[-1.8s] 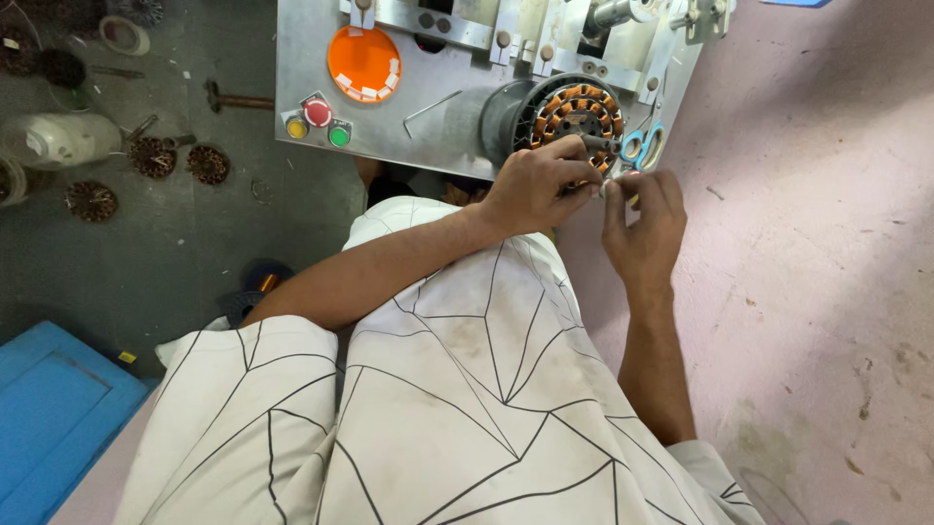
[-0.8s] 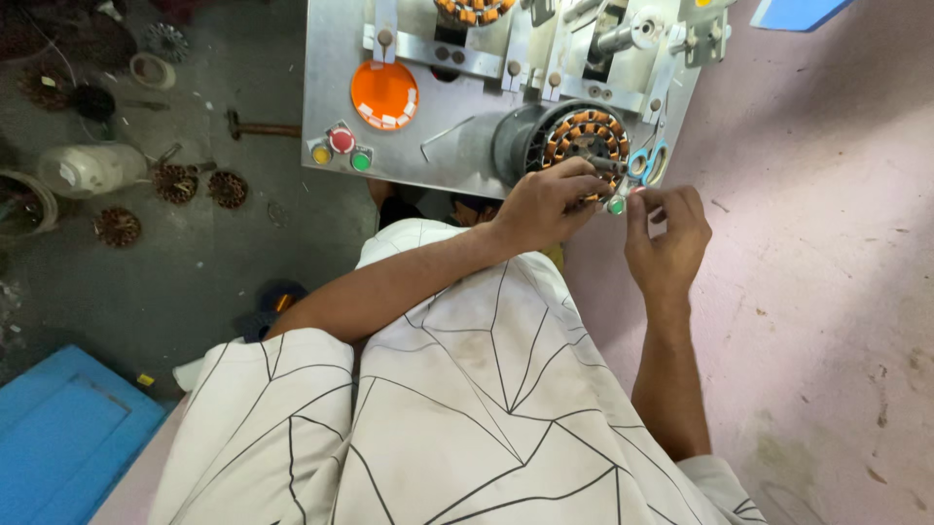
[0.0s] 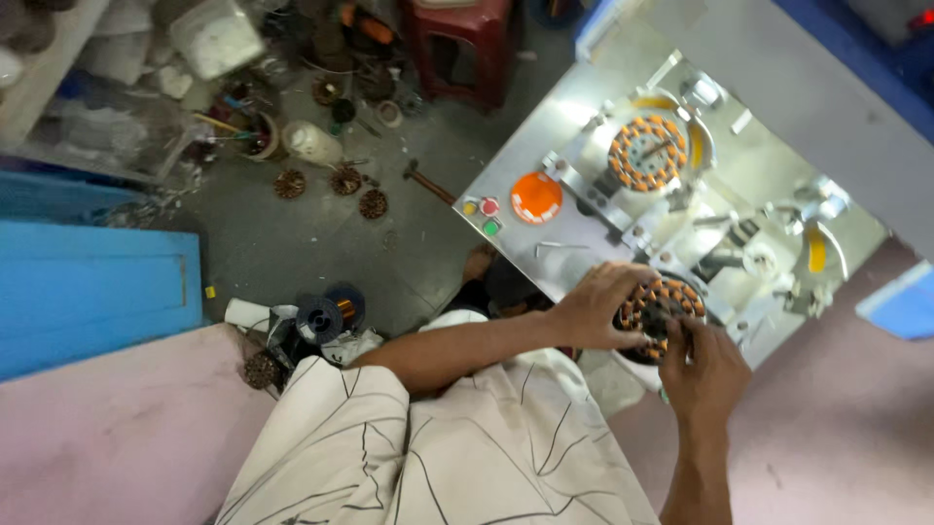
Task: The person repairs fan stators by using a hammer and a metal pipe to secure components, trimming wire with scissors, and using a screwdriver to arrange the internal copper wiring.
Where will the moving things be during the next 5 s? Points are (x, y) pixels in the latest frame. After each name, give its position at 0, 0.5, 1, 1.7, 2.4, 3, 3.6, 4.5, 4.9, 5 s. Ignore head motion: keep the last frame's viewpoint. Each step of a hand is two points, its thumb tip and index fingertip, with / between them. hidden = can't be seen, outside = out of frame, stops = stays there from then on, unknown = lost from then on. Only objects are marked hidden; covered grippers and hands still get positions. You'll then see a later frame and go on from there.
copper-wound fan stator: (658, 316) (508, 289) (398, 174) (338, 227) (300, 232) (312, 226) (326, 218) (337, 218) stops
metal pipe: (363, 179) (363, 179) (363, 179) (363, 179) (341, 188) (356, 201) (347, 205) (340, 205) (357, 193) (366, 188)
left hand: (644, 339)/(654, 275) (451, 286)/(468, 230) (397, 239)/(333, 158) (353, 220)/(323, 217) (287, 237)/(296, 224) (325, 240)/(305, 222) (298, 222)/(326, 204) (306, 220)/(339, 205) (308, 219)/(339, 204) (312, 217)/(347, 204)
right hand: (676, 321)/(681, 320) (566, 263)/(564, 261) (457, 163)/(419, 152) (361, 219)/(366, 222) (339, 198)/(338, 188) (347, 216)/(340, 205) (347, 209)/(339, 198) (343, 212)/(333, 197) (357, 199)/(351, 190) (362, 198)/(356, 190)

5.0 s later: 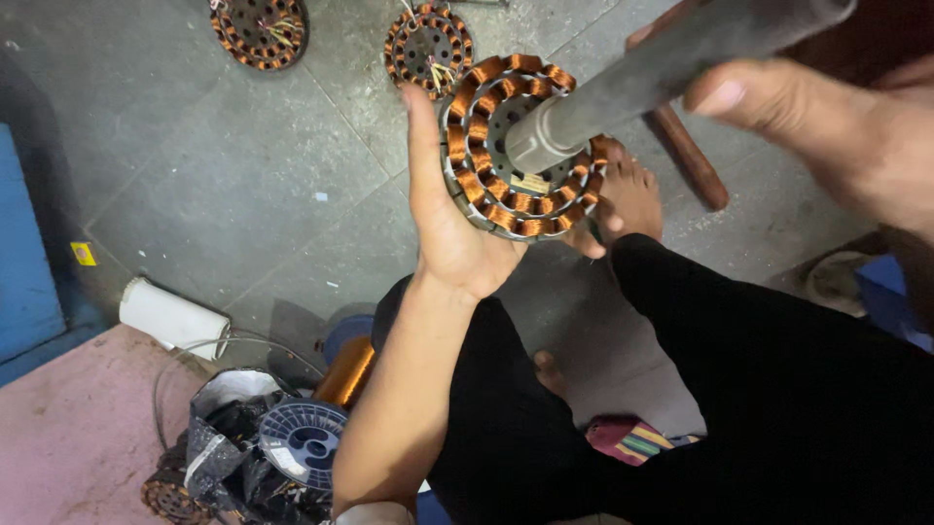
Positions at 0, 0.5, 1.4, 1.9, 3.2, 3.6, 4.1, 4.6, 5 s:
copper-wound fan stator: (522, 147) (515, 137) (530, 133) (525, 146) (449, 105) (387, 60) (436, 58) (454, 48) (482, 53)
metal pipe: (679, 66) (632, 69) (639, 92) (584, 105) (594, 43) (461, 82) hidden hidden hidden
wooden-handled hammer: (683, 146) (683, 146) (683, 146) (683, 146) (683, 146) (683, 146) (683, 146) (584, 136) (564, 118)
left hand: (399, 100)/(571, 106) (402, 119)/(521, 102) (407, 168)/(525, 136) (410, 157)/(525, 129) (367, 122)/(452, 62) (462, 113)/(360, 16) (469, 132)/outside (489, 110)/outside (515, 111)/outside
right hand: (662, 113)/(637, 57) (573, 188)/(592, 140) (600, 230)/(587, 189) (575, 204)/(591, 180) (719, 69)/(724, 64) (484, 101)/(469, 60) (437, 97)/(437, 51) (576, 156)/(582, 164) (563, 152)/(578, 144)

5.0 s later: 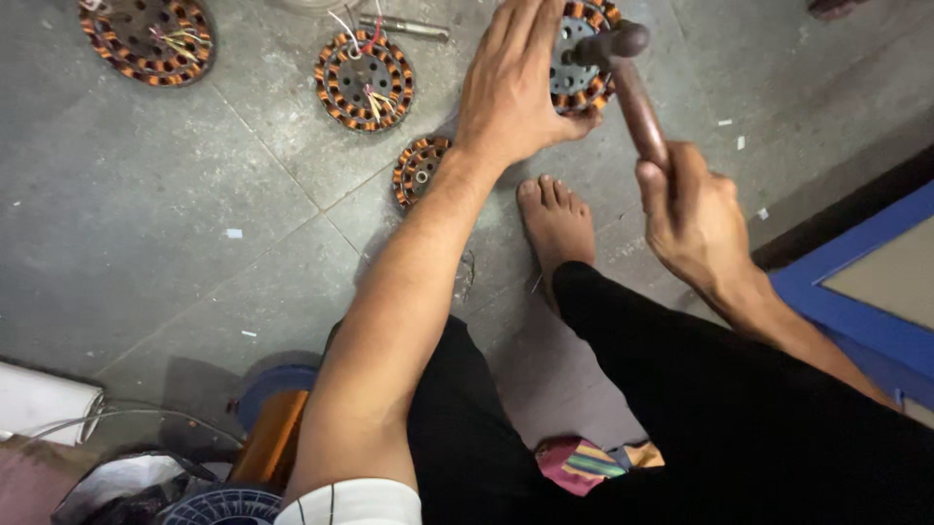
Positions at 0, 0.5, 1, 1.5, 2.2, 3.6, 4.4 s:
copper-wound fan stator: (566, 55) (576, 42) (558, 67) (464, 63) hidden hidden hidden
wooden-handled hammer: (645, 128) (634, 107) (670, 109) (675, 134) hidden (497, 209) (497, 209)
left hand: (591, 118)/outside (596, 106)/outside (575, 124)/outside (394, 51)/(462, 16) unknown
right hand: (645, 165)/(661, 157) (651, 156)/(668, 142) (666, 147)/(689, 138) (660, 145)/(686, 110) unknown

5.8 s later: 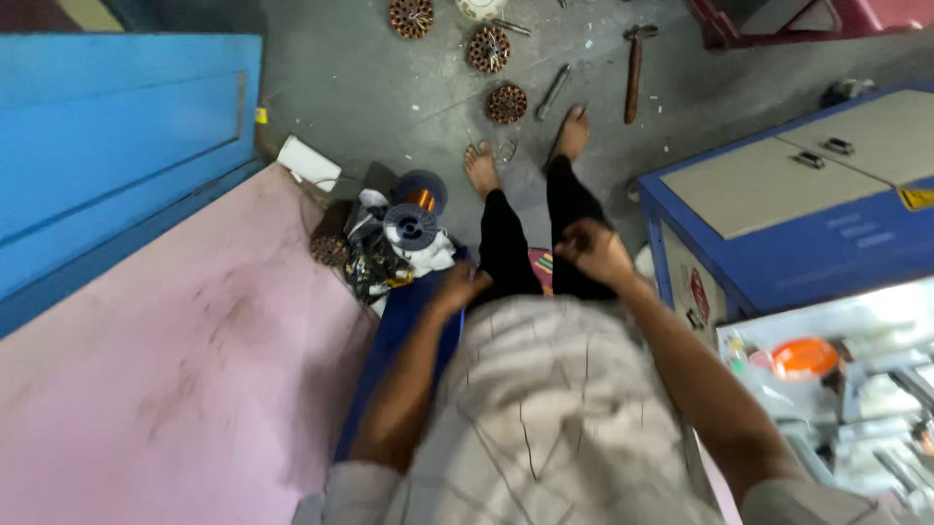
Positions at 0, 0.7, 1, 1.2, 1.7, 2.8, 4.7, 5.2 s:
left hand: (499, 270)/(483, 259) (523, 304)/(490, 266) (506, 327)/(473, 293) (504, 349)/(470, 314) (530, 362)/(512, 312) (757, 422)/(761, 401) unknown
right hand: (556, 248)/(567, 233) (495, 133)/(501, 145) (480, 199)/(488, 193) (495, 201)/(500, 201) (575, 289)/(575, 283) outside outside unknown

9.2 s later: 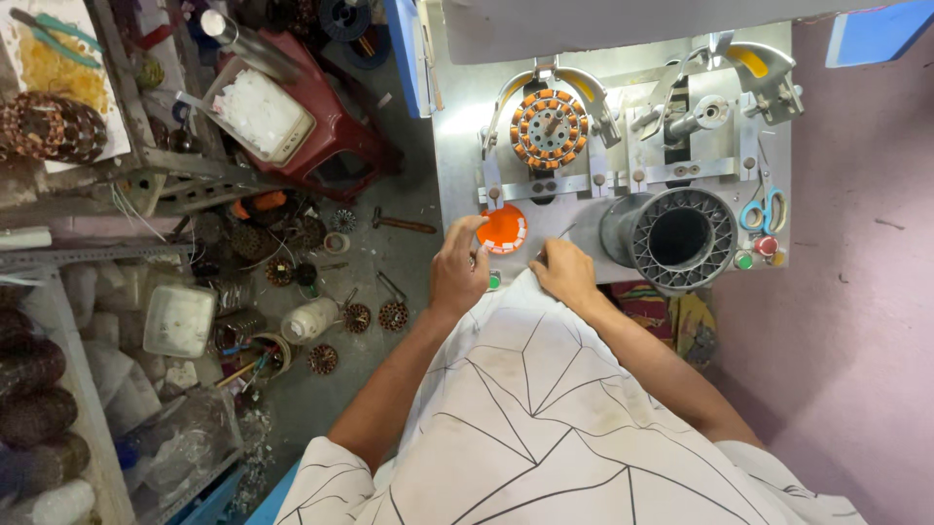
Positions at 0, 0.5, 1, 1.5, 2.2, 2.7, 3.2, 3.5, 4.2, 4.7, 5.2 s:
copper-wound fan stator: (549, 128) (549, 128) (549, 128) (549, 128) (549, 128) (586, 128) (775, 117) (842, 197) (852, 198) (852, 198) (812, 219)
metal hex key: (556, 241) (564, 230) (564, 194) (579, 182) (560, 210) (578, 222) (638, 215) stops
dark gray plastic spool: (668, 238) (668, 238) (668, 238) (668, 238) (668, 238) (668, 238) (806, 219) (834, 205) (927, 193) stops
left hand: (482, 248)/(482, 220) (569, 196)/(571, 198) (557, 158)/(555, 151) (567, 160)/(561, 149) (547, 179)/(533, 171) (594, 119)/(587, 112) (770, 108)/(773, 97) (821, 192)/(828, 175) outside (787, 208)/(773, 166) (795, 227)/(782, 225)
right hand: (534, 260)/(545, 252) (565, 240)/(570, 236) (570, 198)/(571, 190) (600, 182)/(593, 197) (571, 230)/(581, 232) (595, 271)/(605, 251) (777, 237)/(800, 219) (780, 238)/(796, 217) (838, 243)/(862, 180) (866, 202)/(871, 180) (854, 221)/(869, 175)

